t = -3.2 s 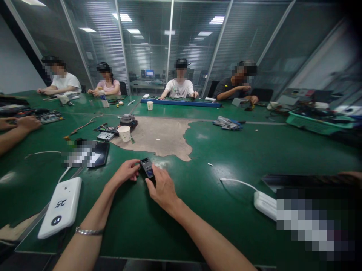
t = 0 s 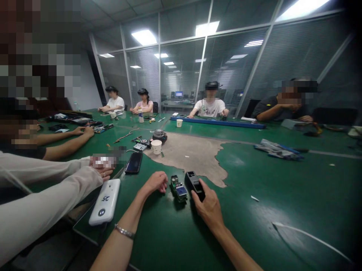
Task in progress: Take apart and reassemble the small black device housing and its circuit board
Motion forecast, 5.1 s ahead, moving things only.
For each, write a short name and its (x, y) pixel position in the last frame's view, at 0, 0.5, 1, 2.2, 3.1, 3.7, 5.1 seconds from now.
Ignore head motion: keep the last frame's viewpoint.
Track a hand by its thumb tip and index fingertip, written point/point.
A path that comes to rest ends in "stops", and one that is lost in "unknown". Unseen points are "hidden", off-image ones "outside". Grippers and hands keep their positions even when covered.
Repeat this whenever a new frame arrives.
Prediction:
small black device housing: (195, 185) (194, 185) (194, 186) (178, 189) (194, 188) (195, 186) (178, 190)
right hand: (196, 191)/(200, 179) (195, 192)/(200, 180) (194, 192)/(199, 180) (179, 198)/(183, 183) (197, 197)/(201, 183) (196, 194)/(201, 182) (180, 200)/(184, 185)

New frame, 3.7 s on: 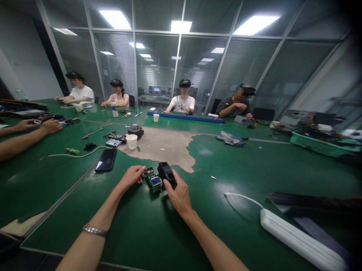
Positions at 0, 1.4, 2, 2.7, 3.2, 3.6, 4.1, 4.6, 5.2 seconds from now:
small black device housing: (167, 174) (151, 180) (158, 167) (164, 177) (168, 175) (156, 174) (152, 181) (153, 181) (168, 171)
right hand: (167, 180)/(172, 169) (152, 188)/(157, 174) (159, 177)/(165, 163) (166, 186)/(171, 170) (169, 181)/(173, 169) (158, 183)/(162, 169) (153, 191)/(157, 175) (154, 190)/(156, 176) (169, 177)/(173, 167)

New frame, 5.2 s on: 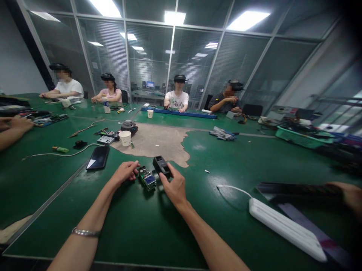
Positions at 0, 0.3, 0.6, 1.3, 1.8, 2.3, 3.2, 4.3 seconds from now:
small black device housing: (162, 167) (162, 172) (162, 171) (147, 173) (147, 177) (150, 168) (163, 171) (146, 177)
right hand: (163, 173)/(168, 162) (164, 179)/(168, 166) (163, 179)/(167, 166) (149, 182)/(151, 167) (147, 187)/(151, 169) (152, 177)/(157, 163) (165, 178)/(169, 166) (148, 188)/(150, 173)

